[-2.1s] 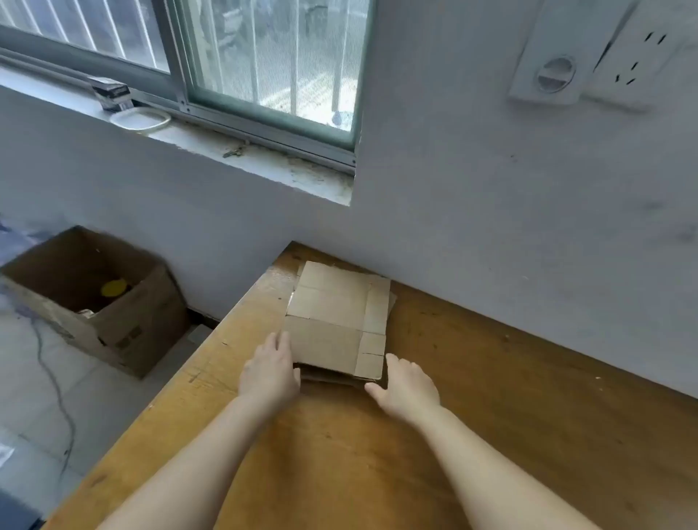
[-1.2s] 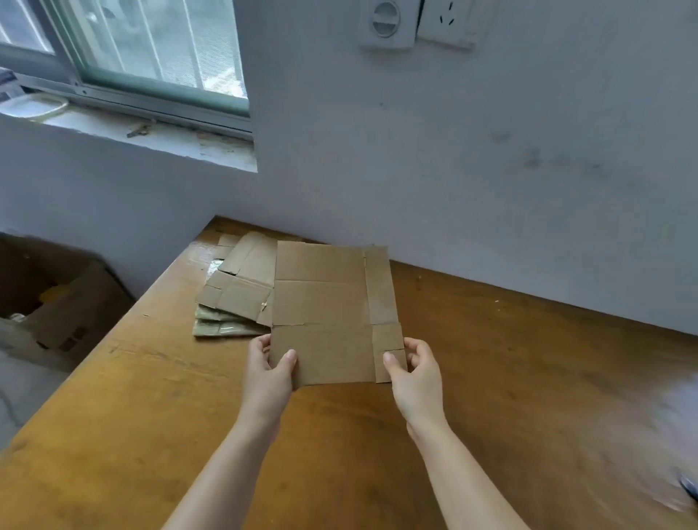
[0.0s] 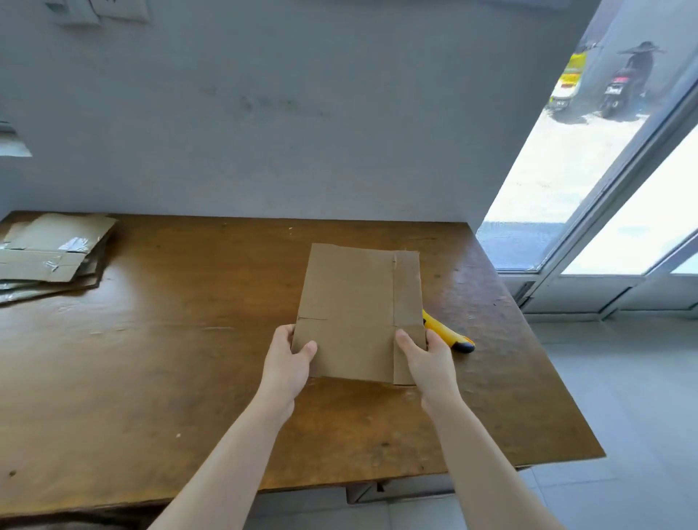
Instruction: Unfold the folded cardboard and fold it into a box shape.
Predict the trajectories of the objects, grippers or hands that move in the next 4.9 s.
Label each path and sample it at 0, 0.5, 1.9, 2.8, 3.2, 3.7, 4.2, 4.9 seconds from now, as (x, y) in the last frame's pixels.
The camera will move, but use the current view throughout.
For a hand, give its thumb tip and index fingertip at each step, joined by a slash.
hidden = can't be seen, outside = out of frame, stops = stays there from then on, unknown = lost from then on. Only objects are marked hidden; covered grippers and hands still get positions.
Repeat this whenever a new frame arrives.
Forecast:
small brown cardboard box: (360, 314) (492, 302) (436, 325) (431, 336) (422, 330) (423, 334) (426, 336) (428, 341)
yellow tape roll: (401, 352) (428, 356) (487, 309) stops
left hand: (308, 339)/(301, 326) (408, 371)/(403, 352) (407, 305)/(409, 313) (374, 304)/(373, 296) (365, 295)/(366, 292) (371, 329)/(369, 316) (368, 323)/(379, 312) (422, 344)/(383, 325)
right hand: (400, 331)/(398, 332) (513, 311)/(514, 313) (434, 307)/(427, 292) (448, 324)/(437, 272) (441, 323)/(424, 319) (432, 335)/(419, 317) (422, 319)/(422, 299) (405, 341)/(390, 315)

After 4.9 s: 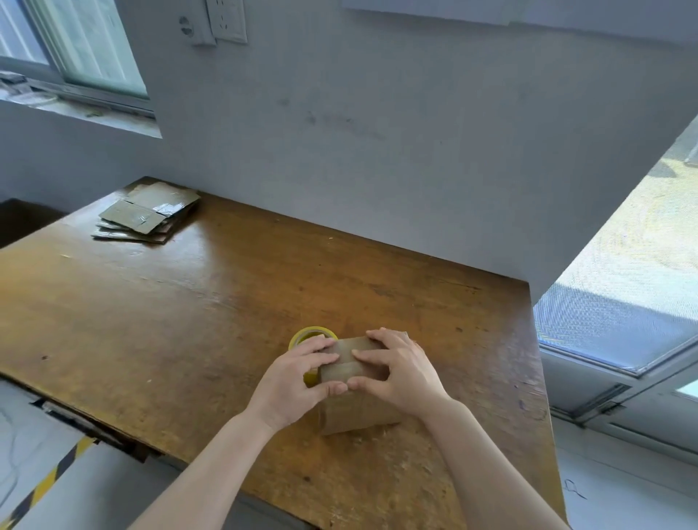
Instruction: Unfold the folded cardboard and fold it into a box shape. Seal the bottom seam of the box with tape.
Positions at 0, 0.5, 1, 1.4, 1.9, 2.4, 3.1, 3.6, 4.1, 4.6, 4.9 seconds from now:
small brown cardboard box: (358, 385) (367, 364) (367, 352) (369, 364) (391, 378) stops
yellow tape roll: (312, 349) (312, 349) (327, 296) (371, 235) (413, 324) (421, 323) (408, 305) (418, 300) (424, 304) (413, 316) (407, 304)
left hand: (348, 385)/(339, 353) (277, 368)/(298, 341) (309, 337)/(311, 330) (343, 296)/(346, 287) (364, 332)/(381, 328) (349, 303)/(359, 328) (338, 319)/(343, 334) (343, 315)/(368, 329) (374, 318)/(375, 343) (360, 332)/(361, 349) (356, 330)/(356, 352)
right hand: (347, 377)/(351, 345) (366, 362)/(371, 341) (365, 364)/(371, 342) (363, 364)/(370, 338) (421, 353)/(413, 316) (378, 313)/(387, 325) (385, 302)/(404, 323) (413, 287)/(406, 284) (409, 303)/(399, 320) (410, 313)/(404, 325) (357, 380)/(399, 372)

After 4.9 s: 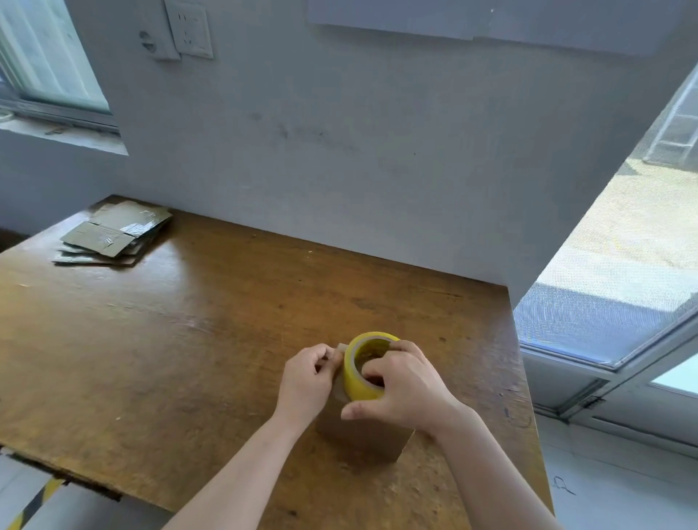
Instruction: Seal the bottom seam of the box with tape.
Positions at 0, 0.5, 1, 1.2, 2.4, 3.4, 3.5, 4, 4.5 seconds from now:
yellow tape roll: (373, 366) (377, 354) (393, 358) (392, 379) (394, 386) (396, 387) stops
left hand: (337, 351)/(338, 374) (347, 351)/(351, 368) (357, 361)/(357, 357) (348, 363)/(355, 365) (342, 356)/(337, 384) (351, 372)/(346, 400) (352, 372)/(349, 402) (350, 371)/(331, 400) (333, 388)/(329, 408)
right hand: (339, 407)/(382, 395) (359, 334)/(388, 350) (374, 314)/(400, 333) (373, 339)/(397, 352) (374, 336)/(402, 360) (375, 343)/(398, 362) stops

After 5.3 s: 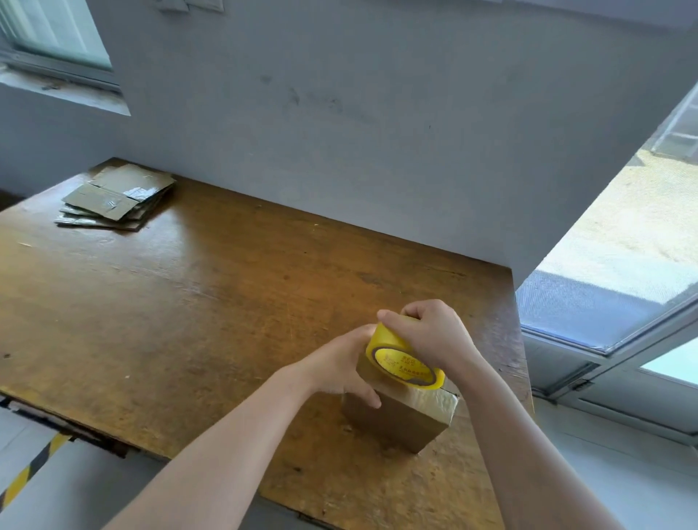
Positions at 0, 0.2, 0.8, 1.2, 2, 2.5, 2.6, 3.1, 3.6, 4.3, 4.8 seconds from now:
small brown cardboard box: (399, 402) (388, 397) (344, 357) (352, 382) (342, 389) (342, 389) (342, 389) (342, 389) (342, 389) (352, 391) (356, 387)
yellow tape roll: (405, 355) (404, 355) (423, 327) (387, 314) (353, 338) (352, 339) (352, 339) (360, 343) (359, 344) (358, 344) (394, 360)
left hand: (379, 402)/(392, 335) (372, 405)/(382, 333) (322, 375)/(321, 302) (327, 361)/(335, 332) (324, 347)/(328, 346) (317, 332)/(310, 349) (316, 328)/(308, 347) (310, 343)/(303, 363) (318, 345)/(304, 356) (330, 329)/(347, 328) (328, 328)/(345, 331)
right hand: (380, 310)/(407, 335) (384, 310)/(413, 339) (403, 278)/(419, 301) (395, 264)/(407, 289) (362, 296)/(369, 326) (361, 297)/(366, 326) (360, 297)/(366, 326) (355, 299)/(379, 327) (351, 300)/(374, 329) (351, 300)/(369, 328) (377, 317)/(399, 348)

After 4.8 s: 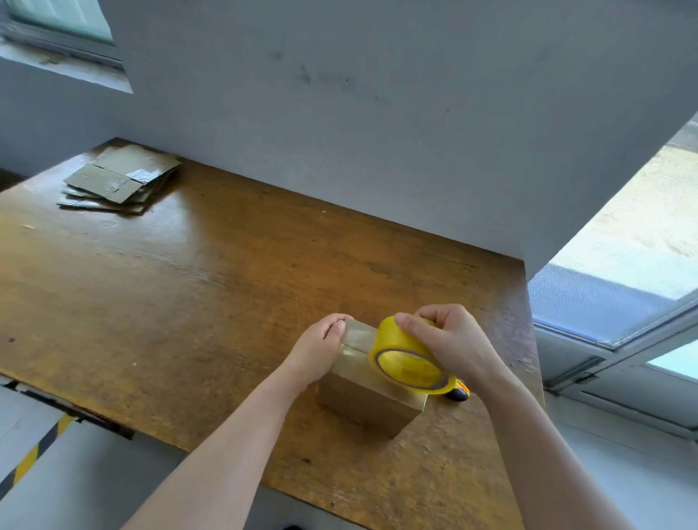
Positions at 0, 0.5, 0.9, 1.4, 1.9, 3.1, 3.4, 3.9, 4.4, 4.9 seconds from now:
small brown cardboard box: (371, 382) (380, 378) (386, 380) (392, 379) (374, 345) (347, 317) (342, 305) stops
yellow tape roll: (411, 356) (466, 379) (475, 411) (467, 415) (408, 402) (367, 401) (361, 390) (354, 386) (353, 382) (346, 383)
yellow and black utility knife: (457, 389) (457, 389) (457, 389) (457, 389) (457, 389) (457, 389) (457, 389) (457, 389) (457, 389) (416, 370)
left hand: (340, 320)/(356, 323) (338, 317)/(351, 317) (339, 318)/(353, 319) (367, 330)/(357, 323) (366, 318)/(335, 285) (362, 311)/(332, 271) (356, 335)/(336, 281) (346, 344)/(329, 289) (344, 358)/(334, 349) (343, 357)/(340, 350)
right hand: (394, 312)/(416, 344) (429, 335)/(467, 365) (443, 359)/(482, 382) (432, 364)/(474, 389) (396, 343)/(420, 377) (352, 349)/(363, 369) (341, 363)/(347, 366) (334, 378)/(340, 370) (350, 369)/(347, 368) (416, 393)/(423, 363)

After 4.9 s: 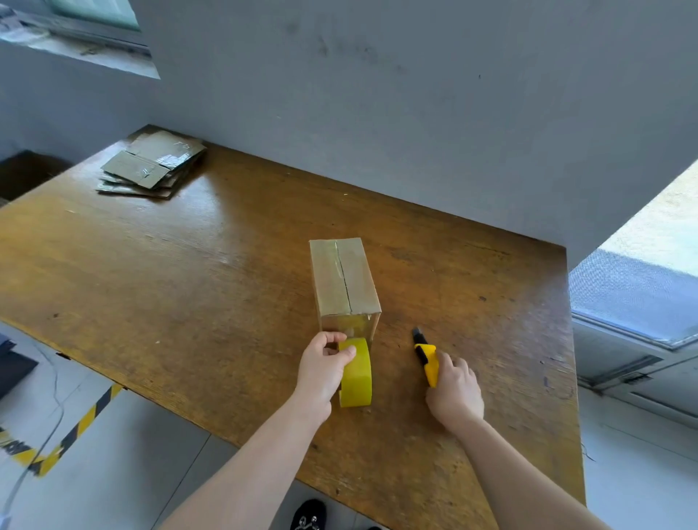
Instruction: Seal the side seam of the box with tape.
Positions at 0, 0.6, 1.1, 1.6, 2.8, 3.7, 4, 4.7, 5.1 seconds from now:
small brown cardboard box: (345, 287) (345, 287) (345, 287) (345, 287) (344, 283) (338, 304) stops
yellow tape roll: (354, 373) (351, 372) (349, 373) (343, 375) (331, 391) (313, 342) (324, 329) (344, 272) (371, 277)
yellow and black utility knife: (430, 363) (377, 347) (405, 353) (414, 367) (400, 393) stops
left hand: (353, 346)/(349, 339) (347, 337)/(348, 338) (345, 336)/(346, 339) (343, 341)/(344, 340) (332, 347)/(338, 352) (319, 290)/(325, 298) (319, 276)/(325, 277) (305, 249)/(309, 259) (314, 249)/(313, 266)
right hand: (431, 386)/(440, 356) (371, 341)/(371, 315) (364, 331)/(374, 308) (400, 354)/(397, 348) (340, 330)/(348, 278) (328, 298)/(329, 300) (330, 277)/(329, 281) (333, 268)/(347, 274) (333, 248)/(363, 260)

